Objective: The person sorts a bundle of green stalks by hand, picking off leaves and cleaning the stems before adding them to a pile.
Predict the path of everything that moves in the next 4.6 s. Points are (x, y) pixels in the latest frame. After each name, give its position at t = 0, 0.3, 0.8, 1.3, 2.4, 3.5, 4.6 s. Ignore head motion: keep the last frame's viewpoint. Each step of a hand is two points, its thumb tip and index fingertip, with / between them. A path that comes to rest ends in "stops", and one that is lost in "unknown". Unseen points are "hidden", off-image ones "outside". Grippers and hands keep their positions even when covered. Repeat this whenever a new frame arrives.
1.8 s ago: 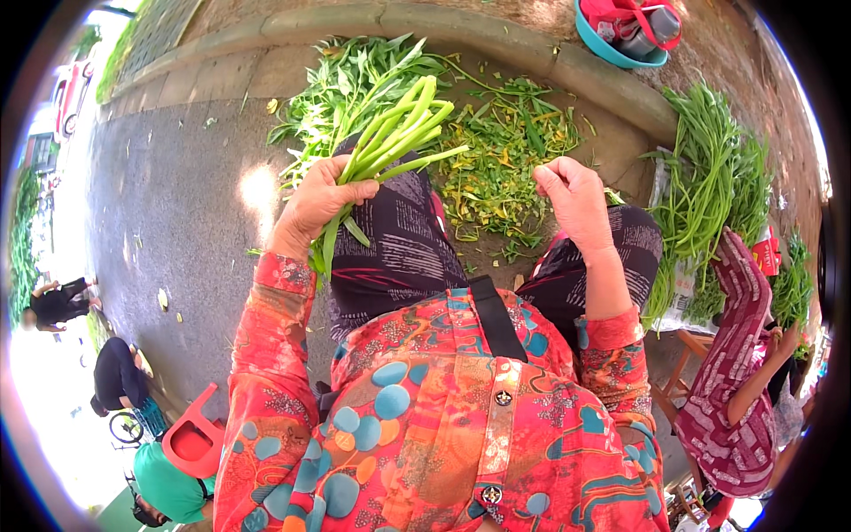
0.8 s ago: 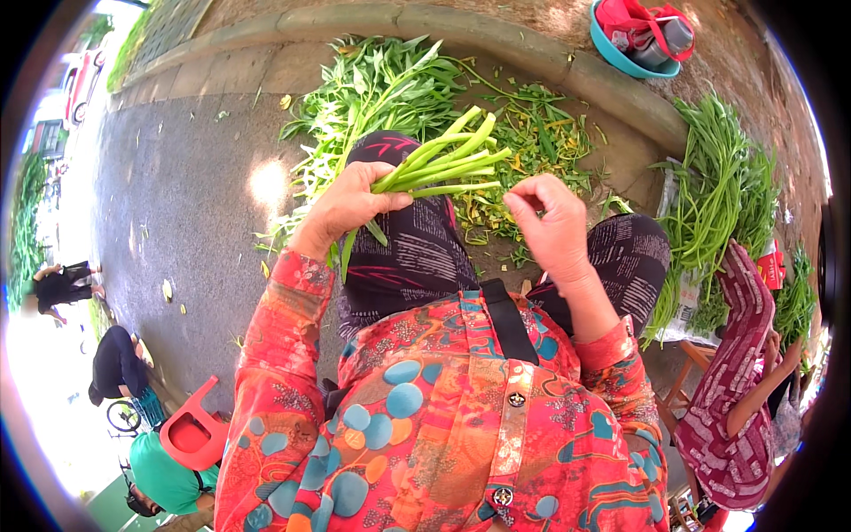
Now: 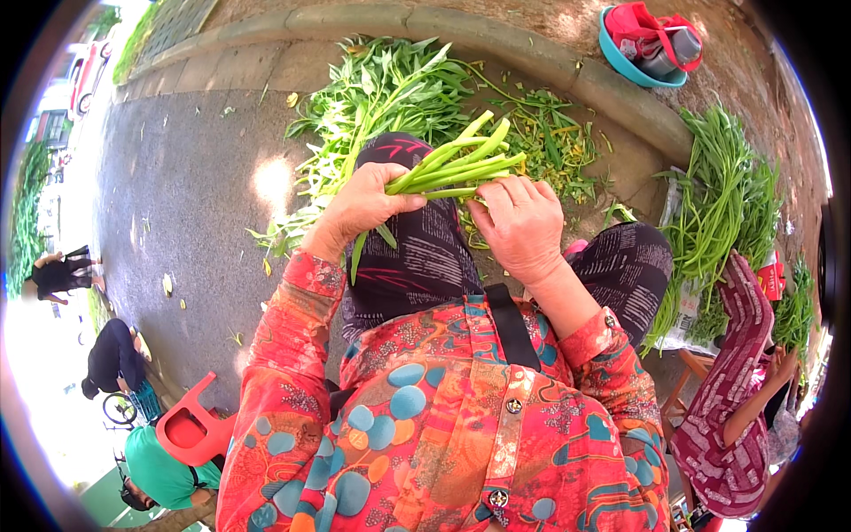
right hand: (481, 202)/(488, 193) (481, 197)/(488, 193) (516, 179)/(517, 180) (596, 199)/(599, 161) (512, 192)/(506, 178) (515, 197)/(512, 196) (544, 171)/(544, 182)

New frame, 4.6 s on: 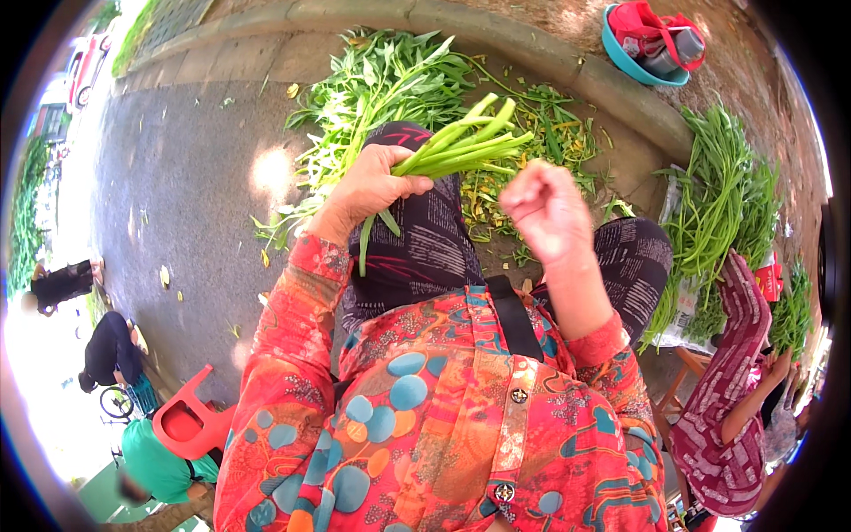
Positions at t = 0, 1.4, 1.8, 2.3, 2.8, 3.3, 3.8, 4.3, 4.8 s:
right hand: (547, 162)/(547, 173) (565, 176)/(561, 172) (520, 173)/(519, 160) (513, 171)/(512, 160) (517, 174)/(518, 168) (539, 172)/(520, 166) (518, 179)/(513, 166) (514, 194)/(516, 189) (522, 197)/(524, 200)

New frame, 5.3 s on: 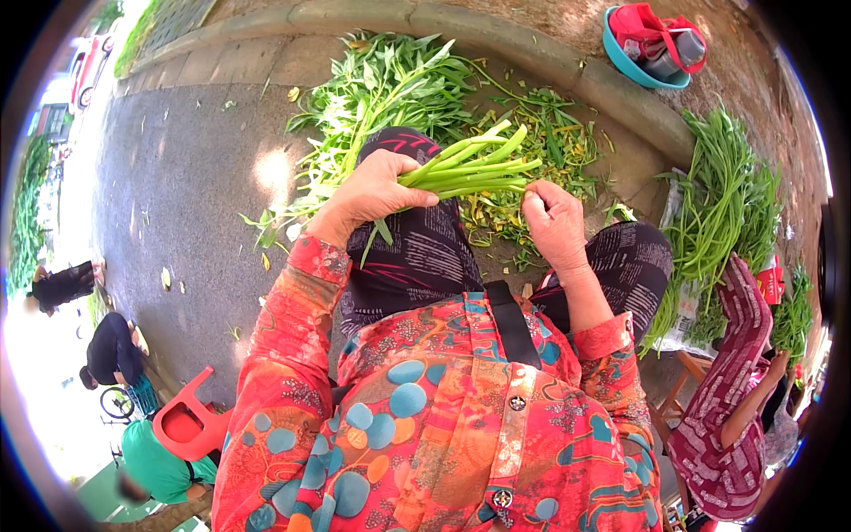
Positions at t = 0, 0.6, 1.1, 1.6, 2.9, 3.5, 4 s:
right hand: (533, 198)/(528, 201) (530, 185)/(521, 192) (596, 157)/(586, 160) (604, 169)/(598, 157) (516, 200)/(504, 201) (515, 222)/(512, 211) (513, 222)/(513, 215)

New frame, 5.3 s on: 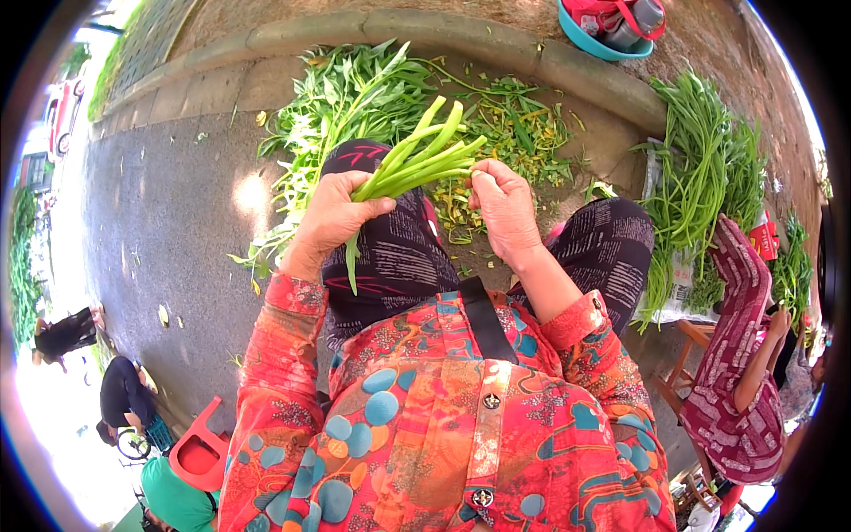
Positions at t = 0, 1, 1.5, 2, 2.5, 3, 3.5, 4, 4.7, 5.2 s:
bundle of leafy green stalks: (379, 185) (353, 215) (352, 227) (354, 233) (355, 234) (350, 229) (345, 224) (354, 235) stops
left hand: (391, 206)/(393, 194) (390, 219)/(402, 204) (394, 231)/(410, 215) (398, 233)/(411, 217) (397, 232)/(412, 219) (414, 231)/(412, 232) (415, 235)/(412, 235) (406, 237)/(414, 225) stops
right hand: (475, 174)/(466, 177) (560, 171)/(554, 152) (545, 176)/(541, 168) (521, 180)/(507, 166) (516, 195)/(509, 188) (529, 206)/(522, 200) (529, 226)/(523, 220) (521, 239)/(526, 237) (516, 241)/(522, 241) (517, 219)/(515, 223)

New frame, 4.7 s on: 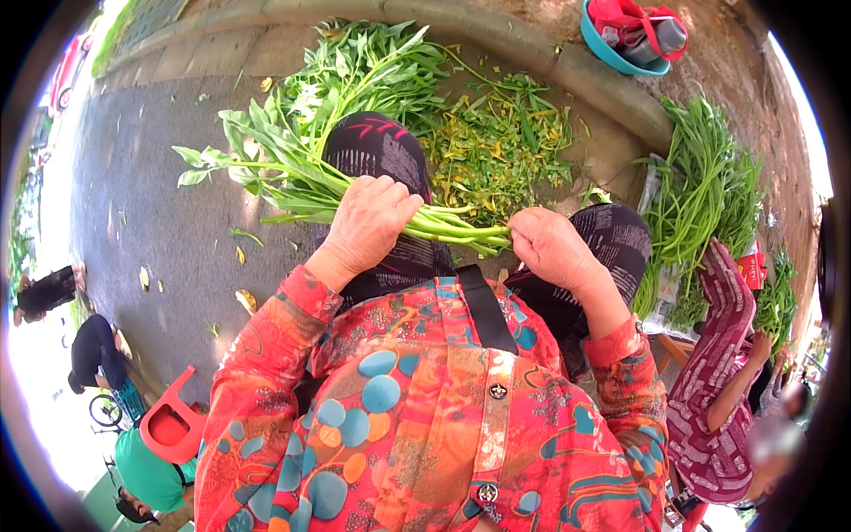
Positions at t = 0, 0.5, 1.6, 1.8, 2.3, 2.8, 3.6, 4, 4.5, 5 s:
bundle of leafy green stalks: (356, 207) (360, 209) (359, 184) (365, 184) (359, 188) (355, 186) (355, 188) (382, 167) (385, 164) (369, 175)
left hand: (399, 214)/(415, 202) (401, 212)/(416, 200) (387, 187)/(401, 172) (393, 186)/(405, 175) (395, 188)/(409, 179) (397, 191)/(412, 182) (395, 193)/(411, 178) (397, 178)/(399, 163) (396, 178)/(400, 162) (403, 182)/(407, 171)
right hand: (517, 234)/(522, 234) (521, 212)/(517, 216) (566, 167)/(566, 174) (552, 166)/(545, 167) (526, 163)/(525, 150) (517, 165)/(517, 158) (514, 167)/(513, 167) (572, 140)/(567, 138) (581, 150)/(579, 132) (544, 154)/(535, 147)

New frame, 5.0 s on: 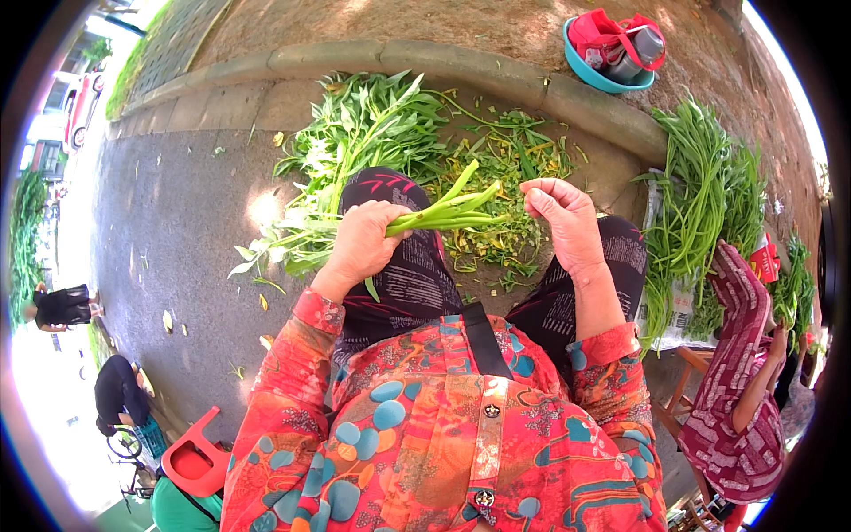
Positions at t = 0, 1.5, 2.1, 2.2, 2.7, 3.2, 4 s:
bundle of leafy green stalks: (378, 226) (363, 237) (360, 239) (361, 239) (361, 237) (365, 237) (385, 201)
left hand: (409, 231)/(412, 220) (406, 239)/(414, 224) (401, 240)/(413, 221) (401, 240)/(413, 221) (403, 237)/(413, 218) (402, 233)/(411, 215) (394, 214)/(395, 194)
right hand: (532, 191)/(524, 186) (509, 240)/(507, 242) (503, 239)/(512, 241) (503, 239)/(511, 238) (503, 222)/(511, 222) (518, 205)/(516, 218) (565, 169)/(562, 170)

